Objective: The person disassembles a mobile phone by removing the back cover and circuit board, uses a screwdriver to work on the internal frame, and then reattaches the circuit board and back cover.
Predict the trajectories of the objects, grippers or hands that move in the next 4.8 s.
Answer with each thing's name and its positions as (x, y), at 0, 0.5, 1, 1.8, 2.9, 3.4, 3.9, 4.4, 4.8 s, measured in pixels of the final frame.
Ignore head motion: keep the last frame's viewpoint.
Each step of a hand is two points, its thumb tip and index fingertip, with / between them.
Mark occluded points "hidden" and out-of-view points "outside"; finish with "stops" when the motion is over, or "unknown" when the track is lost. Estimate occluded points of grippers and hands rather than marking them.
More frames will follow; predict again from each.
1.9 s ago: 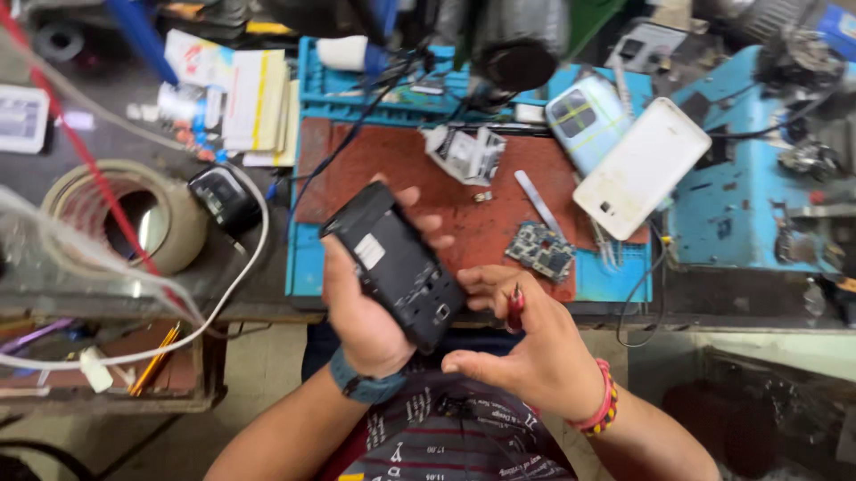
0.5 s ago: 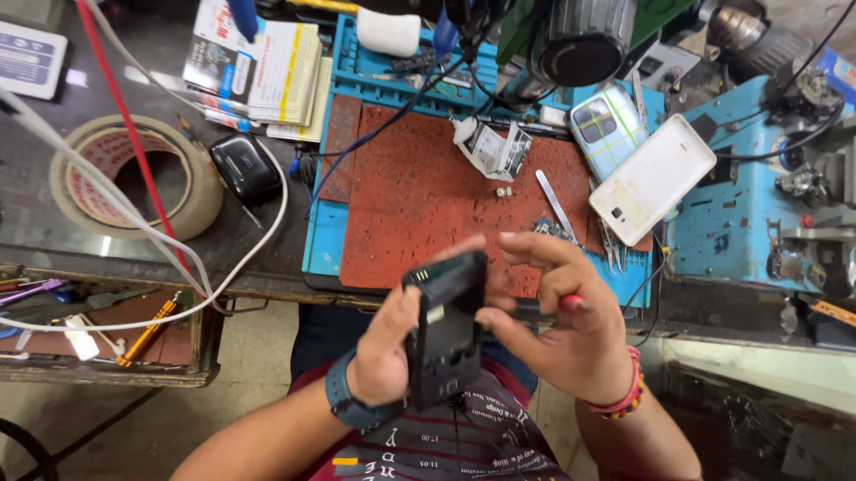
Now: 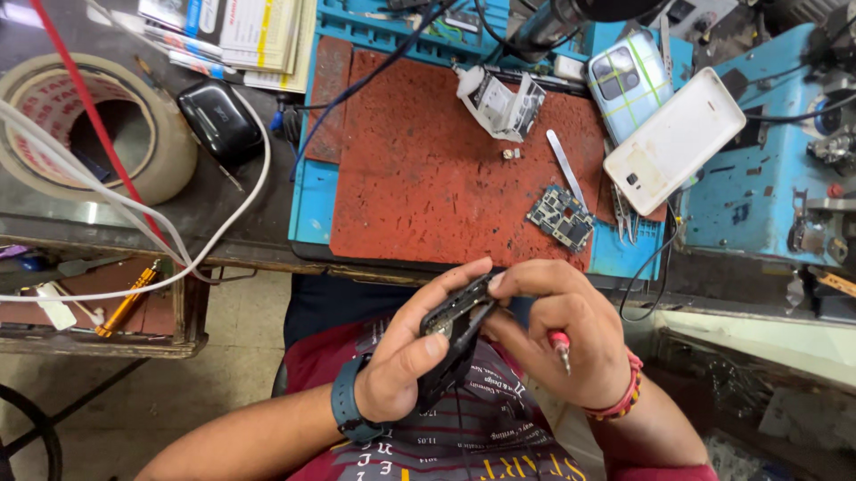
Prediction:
black phone body: (451, 334) (445, 340) (451, 349) (422, 303) (409, 264) (419, 240) (421, 241) (419, 237) (416, 236)
black phone inner frame: (460, 343) (460, 360) (464, 368) (427, 312) (427, 273) (437, 246) stops
small red screwdriver: (560, 347) (575, 377) (596, 386) (534, 315) (483, 243) (491, 214) (514, 216) (509, 215) (486, 212)
left hand: (439, 340)/(481, 267) (428, 340)/(474, 265) (431, 343)/(488, 280) (369, 239)/(455, 214) (385, 225)/(427, 171) (395, 178)/(442, 140) (400, 177)/(445, 141) (395, 174)/(441, 139) (393, 171)/(439, 137)
right hand: (479, 317)/(538, 323) (483, 318)/(551, 335) (502, 345)/(566, 351) (557, 316)/(521, 316) (502, 280)/(496, 247) (497, 239)/(505, 191) (514, 248)/(500, 180) (508, 248)/(494, 177) (520, 238)/(494, 201)

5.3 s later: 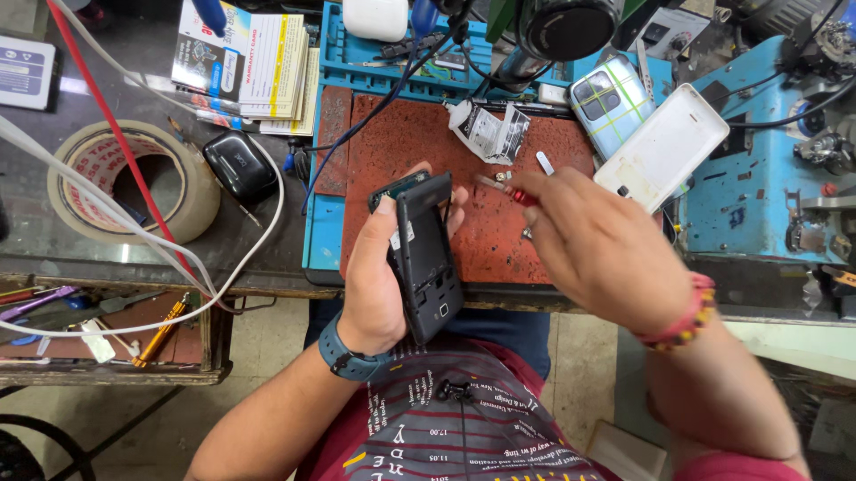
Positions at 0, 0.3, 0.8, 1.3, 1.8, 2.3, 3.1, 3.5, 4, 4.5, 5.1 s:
black phone body: (412, 257) (413, 256) (410, 256) (408, 253) (399, 251) (389, 254) (397, 250) stops
black phone inner frame: (428, 259) (430, 262) (428, 260) (421, 254) (418, 250) (451, 239) (516, 224) (492, 221) stops
small red screwdriver: (516, 194) (476, 222) (470, 220) (477, 233) (463, 229) (522, 227) (583, 207) (496, 295) (457, 309) (469, 302) (472, 305)
left hand: (384, 201)/(425, 167) (383, 211)/(427, 170) (377, 209)/(419, 167) (359, 216)/(404, 165) (355, 219)/(387, 167) (340, 220)/(386, 162) (329, 210)/(388, 155) (329, 209)/(382, 158) (342, 213)/(394, 161) (349, 206)/(399, 161) (353, 205)/(398, 162)
right hand: (525, 231)/(510, 197) (443, 242)/(462, 228) (451, 227)/(455, 216) (451, 254)/(462, 245) (455, 239)/(462, 225) (491, 241)/(489, 219) (562, 210)/(555, 200) (496, 283)/(481, 260) (467, 321)/(448, 299) (457, 313)/(466, 298) (444, 319)/(471, 299)

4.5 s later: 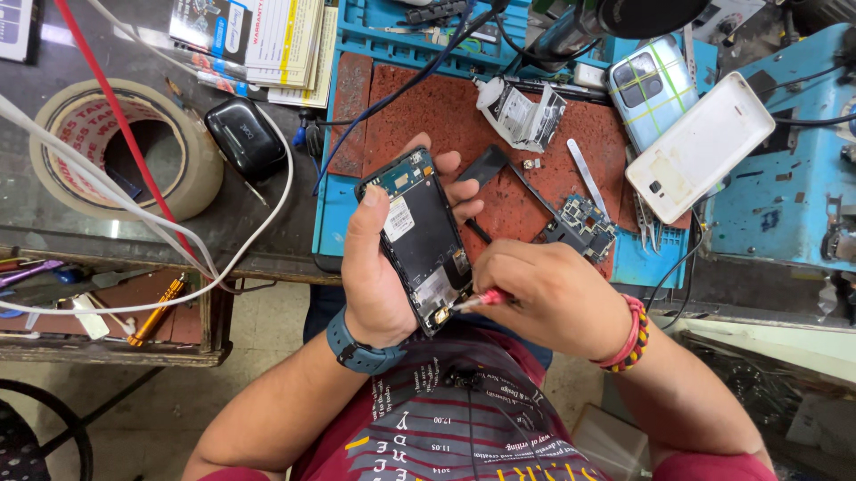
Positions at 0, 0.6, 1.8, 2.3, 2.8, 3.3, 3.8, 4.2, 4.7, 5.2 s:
small red screwdriver: (488, 298) (492, 303) (489, 302) (506, 311) (506, 318) (501, 313) (520, 318) (623, 219) (577, 251) (588, 258)
tiny black phone component: hidden hidden hidden hidden hidden hidden (463, 292) (558, 202) (556, 178) (556, 178)
left hand: (368, 190)/(422, 139) (372, 189)/(422, 140) (378, 195)/(423, 142) (369, 190)/(421, 139) (369, 190)/(421, 140) (369, 191)/(421, 141) (369, 191)/(420, 141) (358, 195)/(415, 140) (334, 197)/(396, 137) (307, 208)/(382, 136)
right hand: (474, 308)/(486, 294) (461, 315)/(493, 297) (460, 309)/(490, 294) (461, 313)/(501, 302) (464, 311)/(500, 304) (462, 313)/(490, 306) (472, 309)/(516, 306) (567, 211)/(610, 232) (522, 289)/(558, 227) (535, 282)/(567, 228)

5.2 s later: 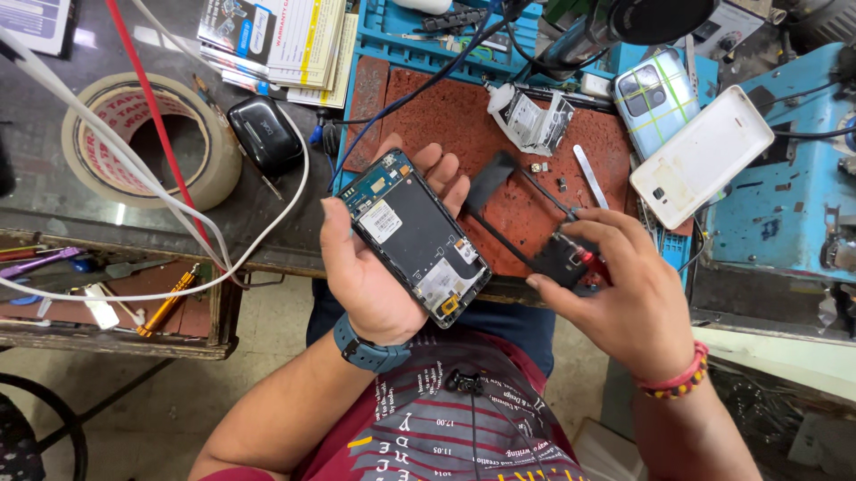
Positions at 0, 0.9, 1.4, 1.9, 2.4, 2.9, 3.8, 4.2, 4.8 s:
black phone body: (412, 237) (401, 240) (431, 267) (485, 373) (485, 379) (483, 383) (499, 400) (494, 396) (479, 369)
black phone inner frame: (527, 220) (406, 242) (433, 269) (486, 376) (487, 380) (484, 384) (503, 399) (498, 394) (484, 369)
small red screwdriver: (590, 261) (472, 274) (562, 265) (553, 317) (544, 361) (537, 363) (594, 378) (578, 366) (553, 361)
left hand: (321, 202)/(394, 137) (341, 213)/(372, 136) (416, 260)/(424, 154) (494, 372)/(516, 281) (501, 376)/(515, 292) (498, 382)/(516, 298) (487, 387)/(497, 377) (494, 382)/(491, 375) (441, 362)/(442, 349)
right hand: (537, 284)/(570, 231) (427, 311)/(456, 244) (503, 289)/(520, 247) (521, 339)/(512, 301) (511, 351)/(516, 316) (504, 352)/(509, 314) (540, 392)/(534, 385) (532, 386)/(530, 382) (515, 367)/(517, 360)

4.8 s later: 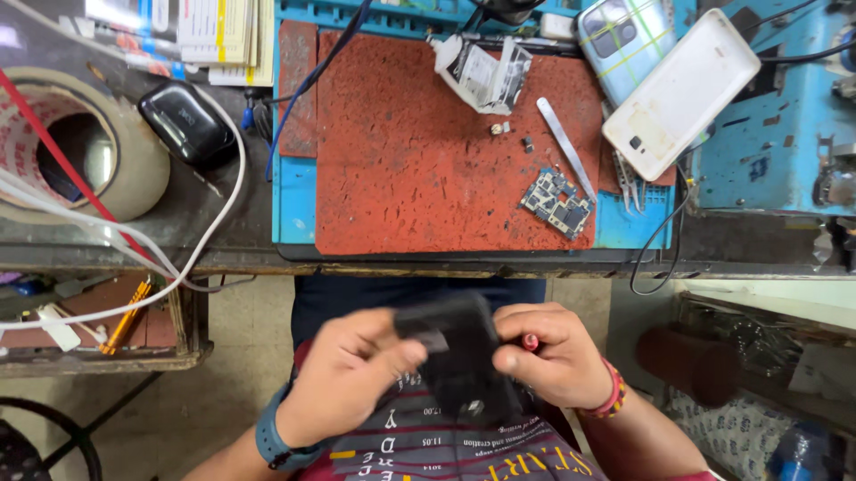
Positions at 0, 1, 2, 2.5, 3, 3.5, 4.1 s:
black phone body: (457, 358) (475, 346) (438, 343) (441, 346) (428, 367) (425, 383) (427, 382)
black phone inner frame: (457, 361) (475, 348) (438, 344) (441, 349) (428, 371) (425, 386) (427, 385)
small red screwdriver: (531, 343) (558, 316) (502, 338) (522, 357) (499, 365) (488, 385) (479, 393)
left hand: (418, 354)/(420, 339) (459, 344)/(476, 321) (413, 362)/(427, 347) (416, 397)/(426, 324) (394, 381)/(408, 355) (417, 398)/(425, 369) (424, 392)/(424, 372)
right hand: (492, 355)/(494, 346) (513, 335)/(514, 316) (467, 364)/(484, 347) (487, 366)/(493, 344) (479, 395)/(476, 358) (456, 394)/(458, 362) (443, 388)/(459, 372)

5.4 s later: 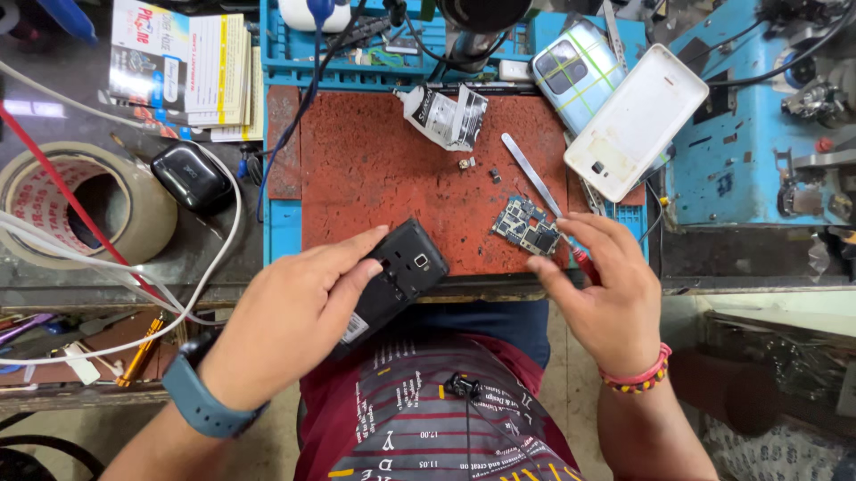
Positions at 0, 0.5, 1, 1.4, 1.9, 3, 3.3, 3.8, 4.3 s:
black phone body: (379, 285) (369, 245) stops
black phone inner frame: (379, 285) (369, 245) stops
small red screwdriver: (582, 258) (567, 240) (469, 181) (553, 216) (583, 250) (487, 178) (537, 174) (600, 180) (677, 172)
blue circuit board: (527, 226) (520, 225) (524, 226) (527, 228) (543, 216) (532, 221) (529, 222) (539, 215) (539, 215)
silver tweezers: (531, 174) (531, 174) (531, 174) (531, 174) (531, 174) (519, 164) (516, 162) (530, 165) (530, 165)
left hand: (373, 272)/(382, 232) (373, 256)/(370, 202) (358, 305)/(355, 264) (356, 305)/(352, 256) (360, 301)/(357, 258) (345, 309)/(334, 260) (348, 305)/(338, 262) (351, 299)/(355, 281) (357, 298)/(358, 276)
right hand: (541, 257)/(566, 223) (531, 235)/(549, 207) (462, 181)/(456, 157) (522, 220)/(534, 196) (548, 249)/(548, 217) (466, 185)/(472, 161) (513, 183)/(520, 156) (547, 182)/(559, 151) (638, 168)/(675, 150)

